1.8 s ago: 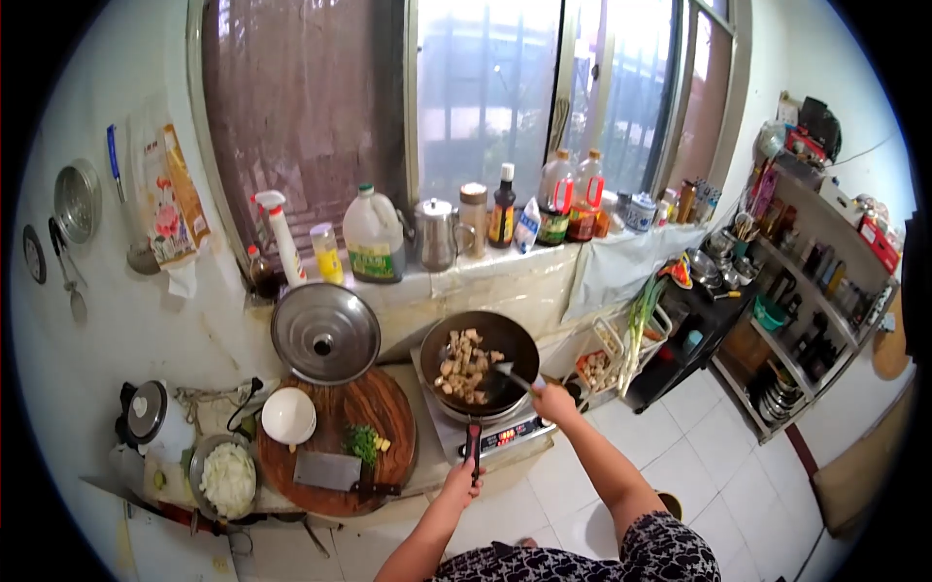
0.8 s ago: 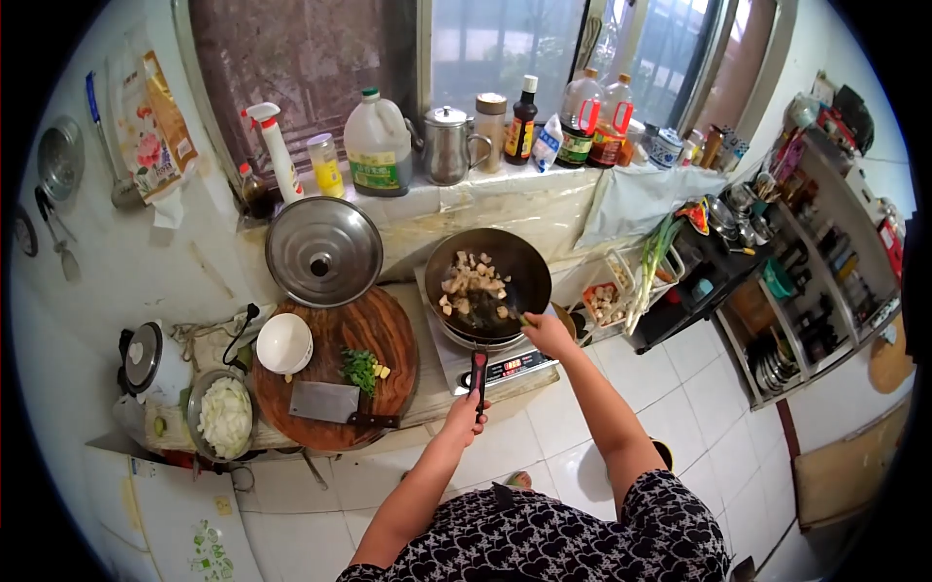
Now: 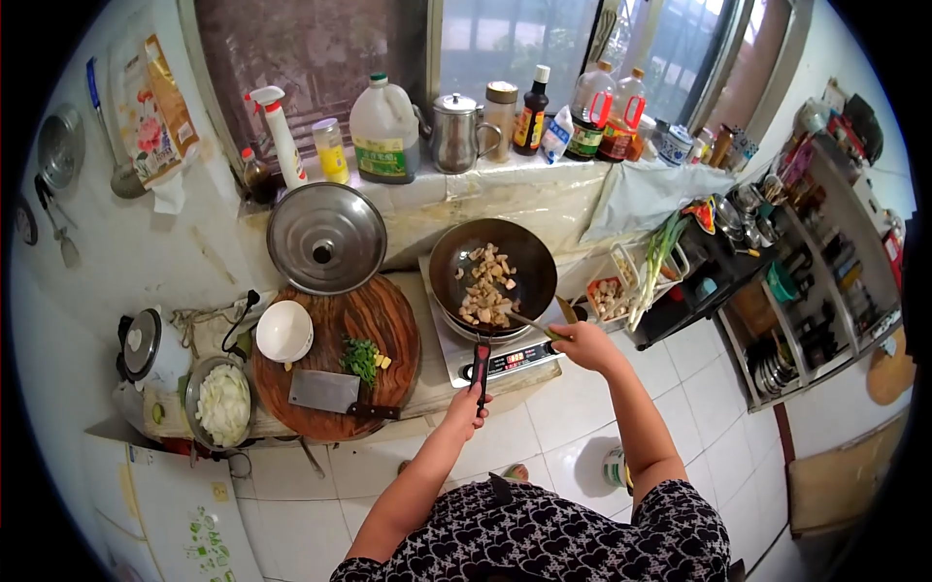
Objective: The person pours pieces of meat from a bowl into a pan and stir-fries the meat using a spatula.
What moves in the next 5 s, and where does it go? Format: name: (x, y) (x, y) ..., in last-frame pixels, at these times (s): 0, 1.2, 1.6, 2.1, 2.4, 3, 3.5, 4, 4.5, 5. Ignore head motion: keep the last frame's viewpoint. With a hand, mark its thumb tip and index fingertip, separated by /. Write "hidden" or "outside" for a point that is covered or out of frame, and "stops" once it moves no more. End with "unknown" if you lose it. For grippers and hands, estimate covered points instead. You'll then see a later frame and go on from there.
metal spatula: (530, 323) (524, 316) (527, 320) (527, 323) (528, 319) (515, 317) (496, 314) stops
right hand: (555, 347)/(551, 329) (533, 352)/(535, 338) (535, 356)/(535, 340) (534, 355)/(534, 339) (536, 355)/(535, 338) (524, 355)/(525, 337) (498, 350)/(504, 336) (486, 347)/(499, 333) stops

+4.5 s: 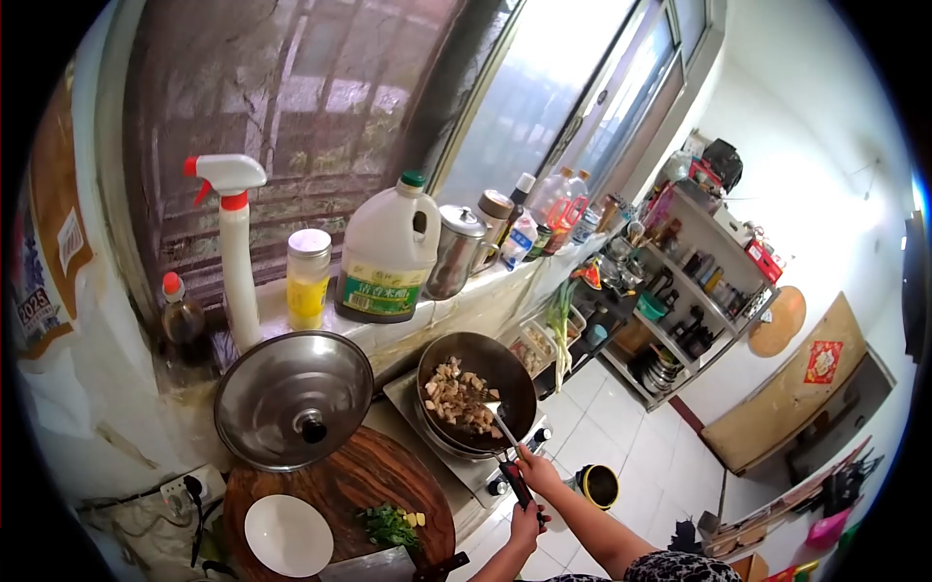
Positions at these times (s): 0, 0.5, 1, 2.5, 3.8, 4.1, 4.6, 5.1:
metal spatula: (505, 429) (512, 429) (526, 423) stops
left hand: (534, 502)/(534, 503) (533, 493)/(538, 500) (529, 483)/(527, 489) stops
right hand: (518, 463)/(521, 447) (521, 463)/(522, 444) (537, 458)/(536, 439) stops

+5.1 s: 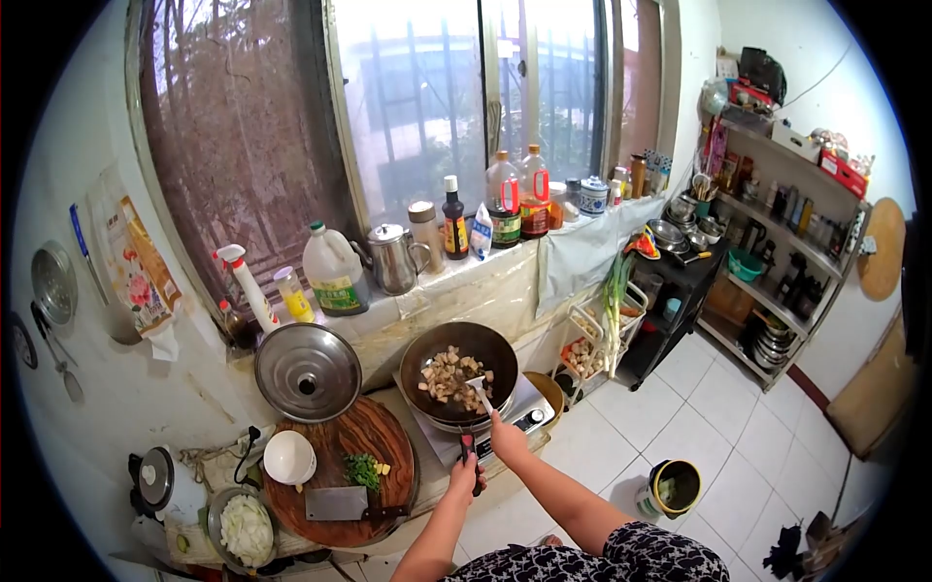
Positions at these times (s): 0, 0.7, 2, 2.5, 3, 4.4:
metal spatula: (485, 400) (484, 398) (479, 400) (468, 401) (481, 396) (513, 376)
right hand: (496, 431)/(497, 410) (500, 428)/(498, 410) (501, 413)/(498, 400) (480, 411)/(479, 403) (498, 409)/(497, 398) (525, 392)/(528, 382)

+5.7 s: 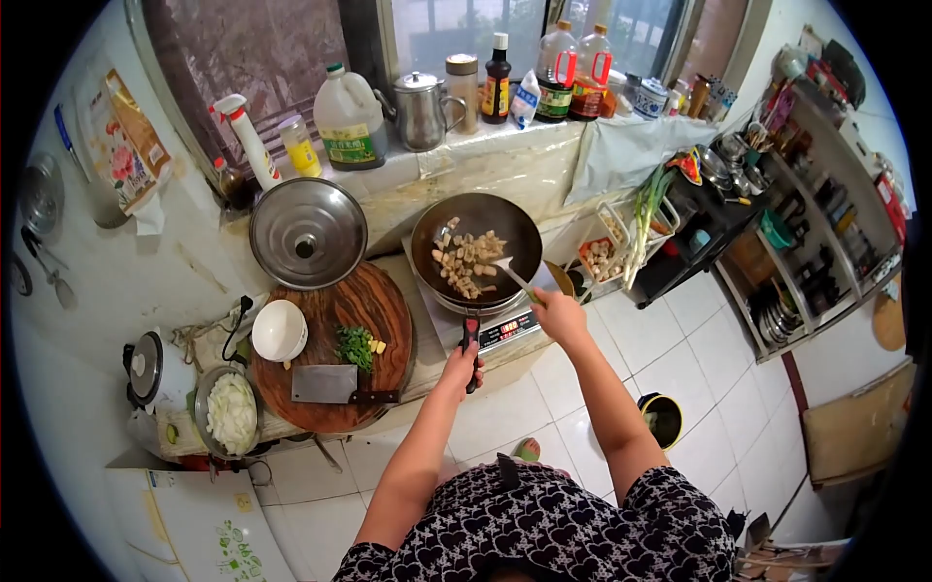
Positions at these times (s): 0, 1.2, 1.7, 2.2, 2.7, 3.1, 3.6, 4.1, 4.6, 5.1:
metal spatula: (520, 281) (489, 277) (478, 242) (512, 282) (508, 279) (513, 298) (511, 287) (513, 288) (512, 274) (509, 287)
right hand: (535, 305)/(536, 292) (502, 302)/(503, 286) (492, 267)/(493, 253) (526, 306)/(526, 292) (520, 304)/(521, 291) (529, 322)/(530, 312) (524, 313)/(523, 303) (530, 312)/(530, 299) (520, 301)/(523, 290) (518, 322)/(522, 305)

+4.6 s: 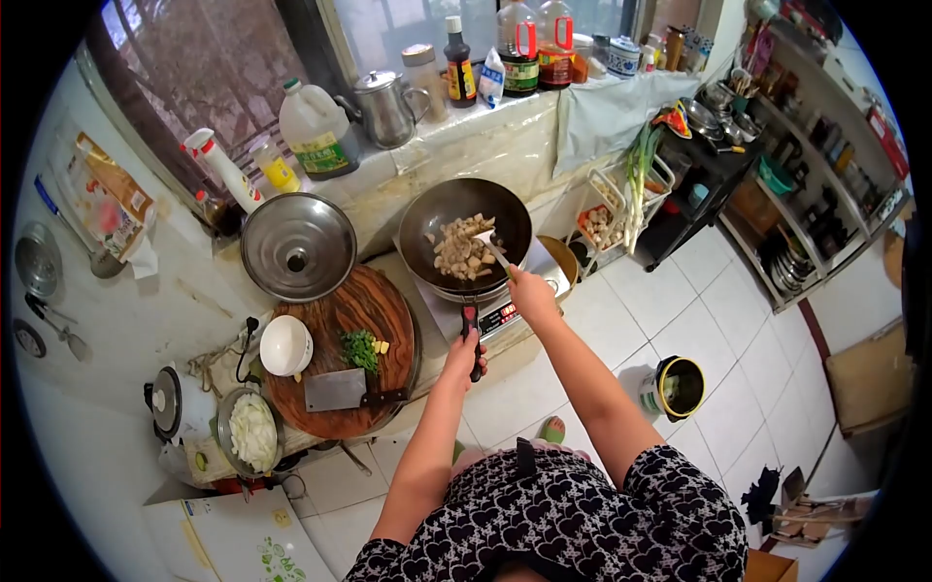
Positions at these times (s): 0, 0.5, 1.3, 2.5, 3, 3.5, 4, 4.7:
right hand: (511, 282)/(513, 271) (513, 303)/(515, 286) stops

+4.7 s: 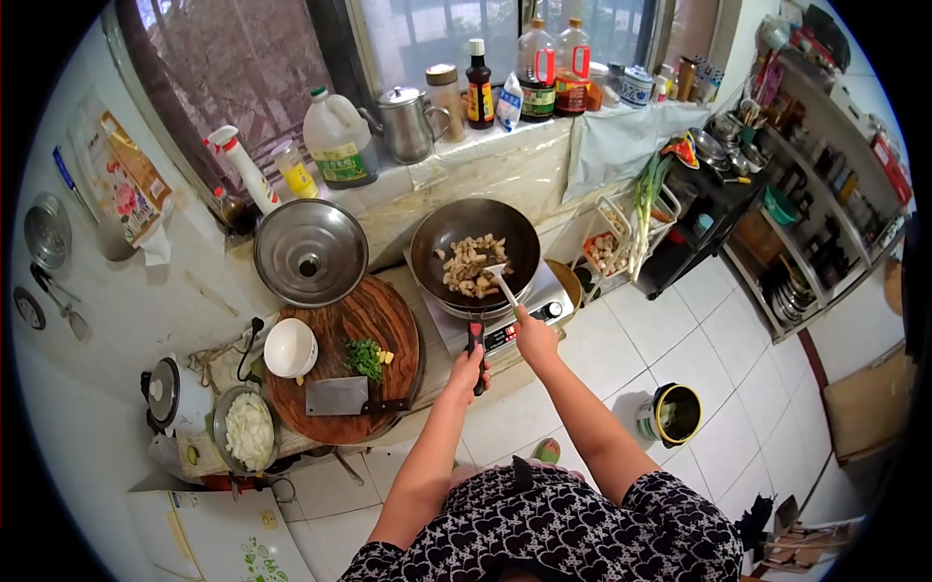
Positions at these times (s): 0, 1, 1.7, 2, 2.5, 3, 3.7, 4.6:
metal spatula: (505, 290) (506, 289) (506, 289) (507, 289) (506, 289) (506, 289) (506, 289) (534, 291)
right hand: (519, 325)/(522, 309) (519, 326)/(521, 308) (520, 327)/(522, 309) (520, 327)/(522, 309) (521, 327)/(522, 310) (519, 326)/(521, 309) (519, 327)/(522, 310) (559, 317)/(558, 305)

